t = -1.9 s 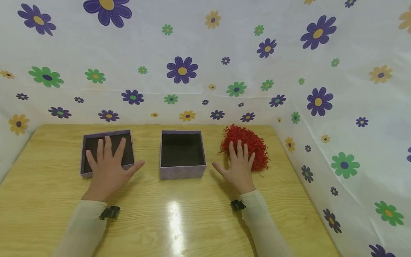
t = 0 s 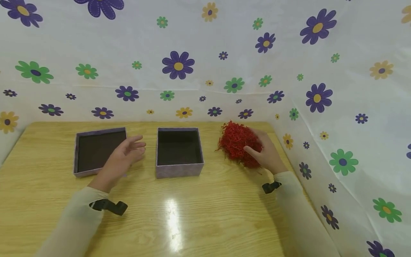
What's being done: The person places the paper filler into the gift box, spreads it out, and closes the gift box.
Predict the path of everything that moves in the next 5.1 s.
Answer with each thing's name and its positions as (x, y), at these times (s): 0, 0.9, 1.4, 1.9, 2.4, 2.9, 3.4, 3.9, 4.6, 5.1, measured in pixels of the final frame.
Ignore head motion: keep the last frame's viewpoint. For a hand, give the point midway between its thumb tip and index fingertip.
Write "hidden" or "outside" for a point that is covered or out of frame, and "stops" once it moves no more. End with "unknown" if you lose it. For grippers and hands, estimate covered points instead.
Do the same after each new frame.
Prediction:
bunch of red shredded paper filler: (240, 138) (238, 138) (238, 138) (237, 138) (238, 136) (240, 132) (242, 126) (243, 121) (239, 119) (234, 115)
left hand: (147, 141) (161, 143) stops
right hand: (246, 138) (243, 139) (241, 140) (244, 139) (246, 135) (250, 130) (250, 126) (252, 122) (249, 121) (245, 117)

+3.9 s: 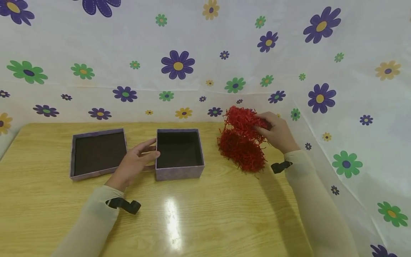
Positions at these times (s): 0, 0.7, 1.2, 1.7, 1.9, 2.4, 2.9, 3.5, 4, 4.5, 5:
bunch of red shredded paper filler: (244, 122) (241, 120) (235, 116) (228, 111) (222, 111) (206, 123) (189, 136) (177, 148) (174, 154) (173, 155) (178, 154)
right hand: (253, 122) (251, 122) (247, 118) (241, 112) (236, 114) (220, 122) (201, 133) (184, 146) (178, 152) (175, 153) (192, 141)

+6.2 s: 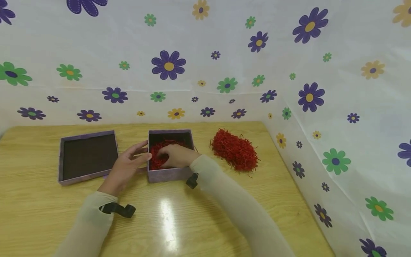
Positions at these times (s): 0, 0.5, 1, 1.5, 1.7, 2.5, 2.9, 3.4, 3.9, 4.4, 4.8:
bunch of red shredded paper filler: (162, 155) (162, 155) (172, 156) stops
right hand: (161, 162) (161, 157) (184, 143) (221, 141) (232, 142) (243, 148) (239, 147) (233, 149) (234, 149) (238, 147) (240, 147)

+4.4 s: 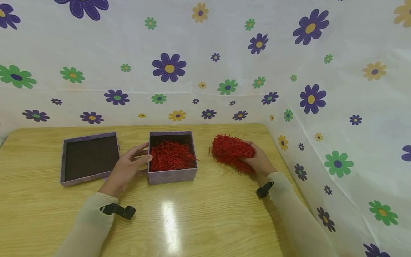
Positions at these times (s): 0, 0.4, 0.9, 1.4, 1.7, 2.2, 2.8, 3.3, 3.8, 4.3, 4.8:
bunch of red shredded paper filler: (232, 151) (235, 151) (240, 147) (245, 141) (244, 140) (237, 139) (224, 139) (220, 139) (197, 143) (177, 153) (167, 155)
right hand: (239, 149) (241, 149) (246, 144) (251, 138) (249, 138) (243, 136) (232, 136) (227, 135) (203, 137) (184, 147) (170, 152)

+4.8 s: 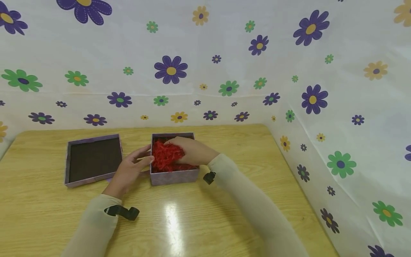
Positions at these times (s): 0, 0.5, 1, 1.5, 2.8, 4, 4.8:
right hand: (172, 153) (167, 156) (165, 157) (164, 153) (162, 160) (180, 151) (168, 160)

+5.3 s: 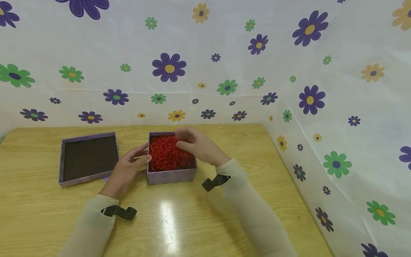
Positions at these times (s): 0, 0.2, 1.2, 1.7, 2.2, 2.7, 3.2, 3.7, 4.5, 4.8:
right hand: (177, 139) (171, 144) (166, 148) (187, 143) (187, 146) (175, 129) (164, 155) (160, 157) (195, 144) (195, 147)

